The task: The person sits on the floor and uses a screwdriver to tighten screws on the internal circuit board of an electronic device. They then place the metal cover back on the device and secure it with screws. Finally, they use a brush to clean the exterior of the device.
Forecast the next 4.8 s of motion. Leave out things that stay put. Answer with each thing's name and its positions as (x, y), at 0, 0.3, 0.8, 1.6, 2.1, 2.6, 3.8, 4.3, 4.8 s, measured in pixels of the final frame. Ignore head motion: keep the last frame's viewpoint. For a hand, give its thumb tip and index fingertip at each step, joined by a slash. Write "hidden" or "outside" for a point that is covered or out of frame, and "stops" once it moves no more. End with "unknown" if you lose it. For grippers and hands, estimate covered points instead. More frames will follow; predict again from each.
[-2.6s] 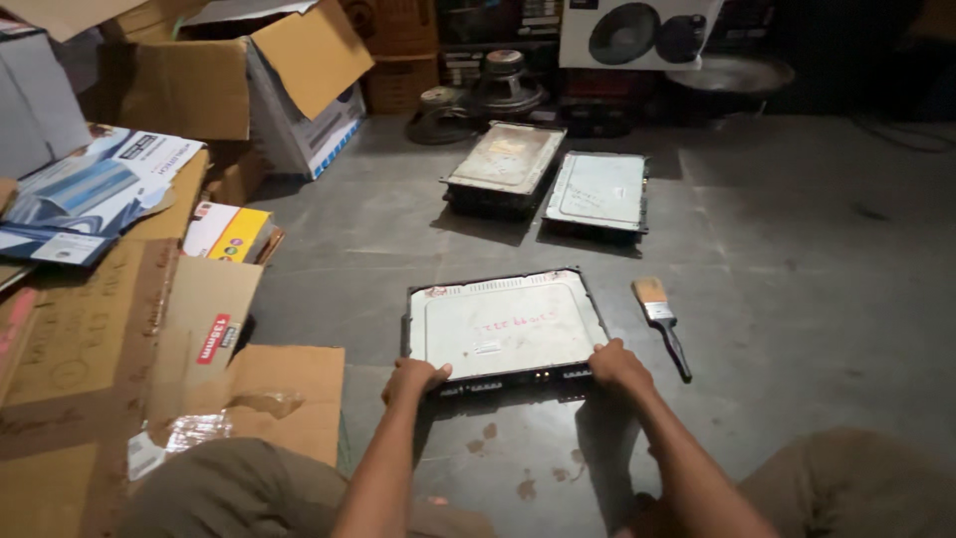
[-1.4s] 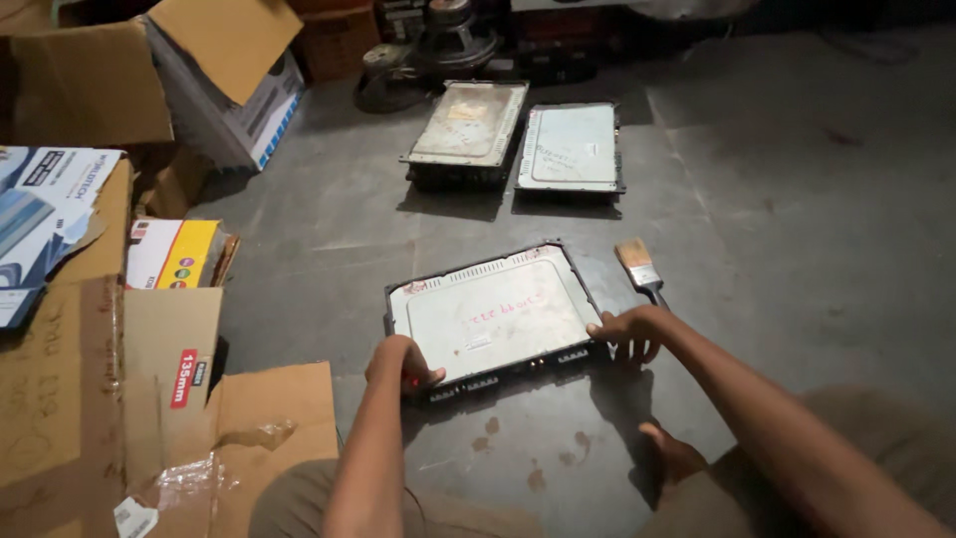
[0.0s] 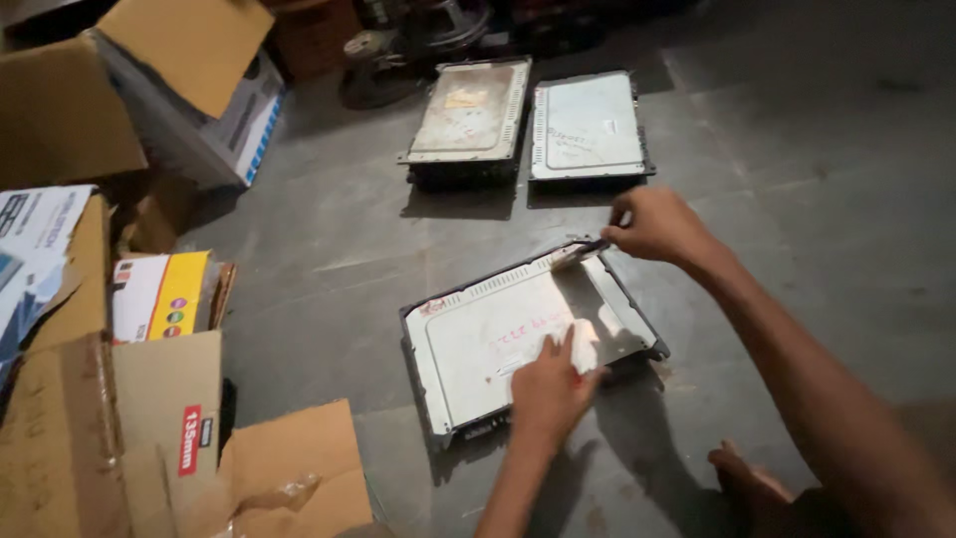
paintbrush with black handle: (595, 245) (617, 230) (591, 219) (617, 255) (617, 275) (644, 320) (570, 435) (652, 396) (557, 419)
left hand: (597, 375)/(568, 333) (642, 366)/(628, 322) (628, 368)/(625, 355) (630, 367)/(619, 360) (633, 360)/(619, 349) (617, 383)/(617, 366) (420, 431)/(414, 437) (418, 430)/(413, 439) (422, 422)/(414, 430)
right hand: (609, 233)/(615, 220) (611, 211)/(624, 201) (575, 223)/(582, 224) (605, 260)/(611, 261) (617, 302)/(619, 297) (629, 338)/(645, 338) (534, 434)/(529, 436) (621, 381)/(612, 379) (526, 423)/(517, 421)

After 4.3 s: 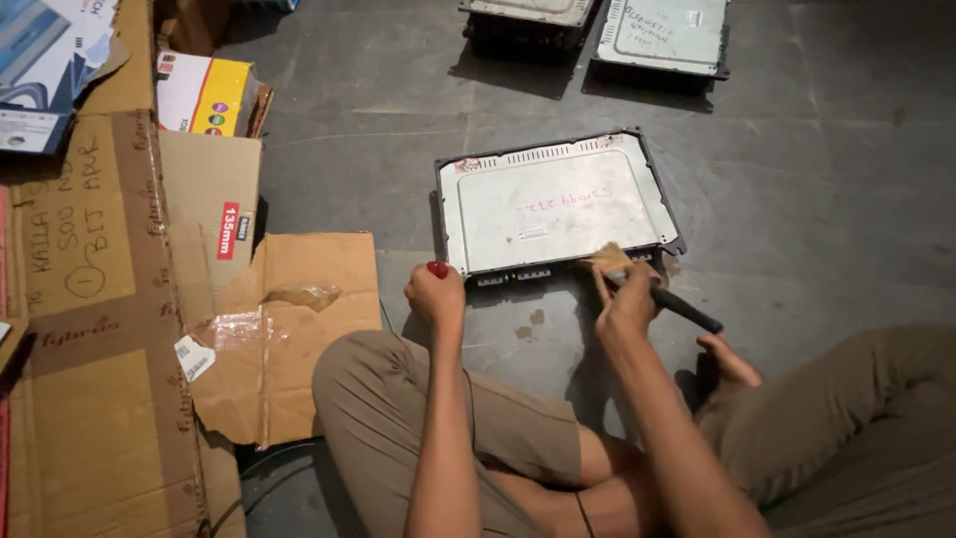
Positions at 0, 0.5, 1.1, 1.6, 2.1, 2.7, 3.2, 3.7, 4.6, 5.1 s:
paintbrush with black handle: (654, 291) (567, 295) (545, 305) (611, 274) (539, 215) (478, 143) (470, 166) (581, 142) (474, 183) (483, 211)
screwdriver with red handle: (438, 271) (435, 272) (437, 270) (440, 267) (438, 272) (445, 271) (449, 275) (443, 280) (399, 269) (397, 265)
left hand: (445, 268)/(438, 276) (447, 266)/(438, 272) (448, 266)/(437, 272) (454, 267)/(445, 272) (451, 267)/(440, 273) (456, 268)/(446, 272) (458, 269)/(447, 271) (448, 273)/(438, 276) (401, 244)/(403, 261) (382, 264)/(397, 256)
right hand: (634, 261)/(627, 259) (541, 279)/(533, 278) (528, 292)/(519, 294) (587, 264)/(586, 262) (514, 218)/(510, 214) (462, 157)/(482, 152) (459, 165)/(462, 142) (572, 143)/(588, 141) (456, 198)/(456, 198) (463, 220)/(458, 230)

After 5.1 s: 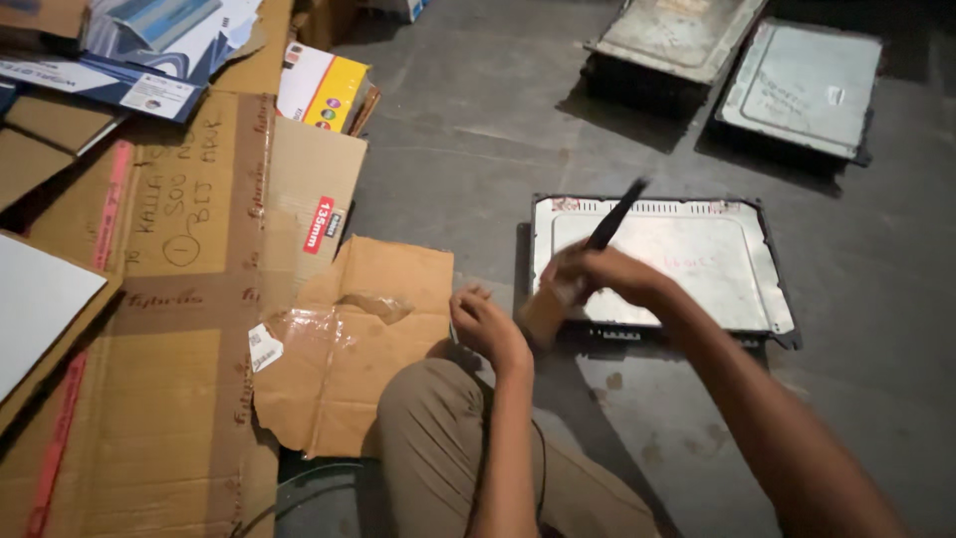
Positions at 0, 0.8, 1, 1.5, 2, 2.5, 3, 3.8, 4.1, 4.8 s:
paintbrush with black handle: (583, 262) (608, 272) (689, 250) (795, 258) (753, 197) (577, 222) (625, 212) (628, 219) (647, 194) (584, 224)
left hand: (464, 296)/(479, 290) (455, 296)/(485, 287) (453, 294)/(484, 287) (460, 293)/(488, 287) (464, 291)/(491, 287) (500, 286)/(502, 287) (502, 292)/(494, 291) (498, 292)/(500, 295) (496, 293)/(501, 295) (505, 342)/(483, 325)
right hand: (560, 267)/(550, 276) (602, 259)/(608, 263) (678, 245)/(690, 234) (761, 256)/(766, 247) (710, 190)/(714, 197) (569, 213)/(572, 193) (614, 203)/(626, 193) (612, 207)/(618, 204) (625, 186)/(628, 185) (557, 236)/(559, 241)

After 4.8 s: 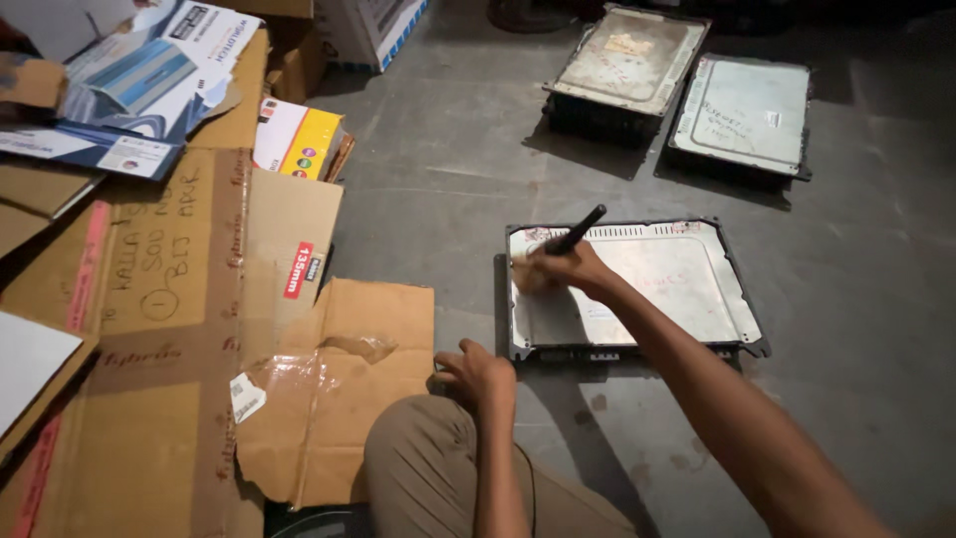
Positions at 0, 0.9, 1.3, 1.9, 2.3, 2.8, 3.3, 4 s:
black amplifier with silver cover and red writing: (630, 290) (632, 306) (626, 306) (666, 315) (701, 361) (688, 333) (668, 341) (673, 333)
paintbrush with black handle: (557, 250) (766, 313) (748, 331) (844, 319) (913, 301) (897, 248) (794, 245) (731, 302)
left hand: (490, 367)/(469, 353) (515, 353)/(490, 344) (515, 369)/(501, 335) (530, 352)/(526, 333) (527, 359)/(526, 346) (524, 304)/(530, 297) (507, 303)/(520, 293) (513, 275)/(519, 273)
right hand: (532, 262)/(535, 267) (758, 309)/(775, 311) (735, 338)/(752, 347) (808, 322)/(820, 349) (857, 342)/(868, 347) (869, 245)/(872, 267) (745, 240)/(741, 241) (705, 260)/(700, 257)

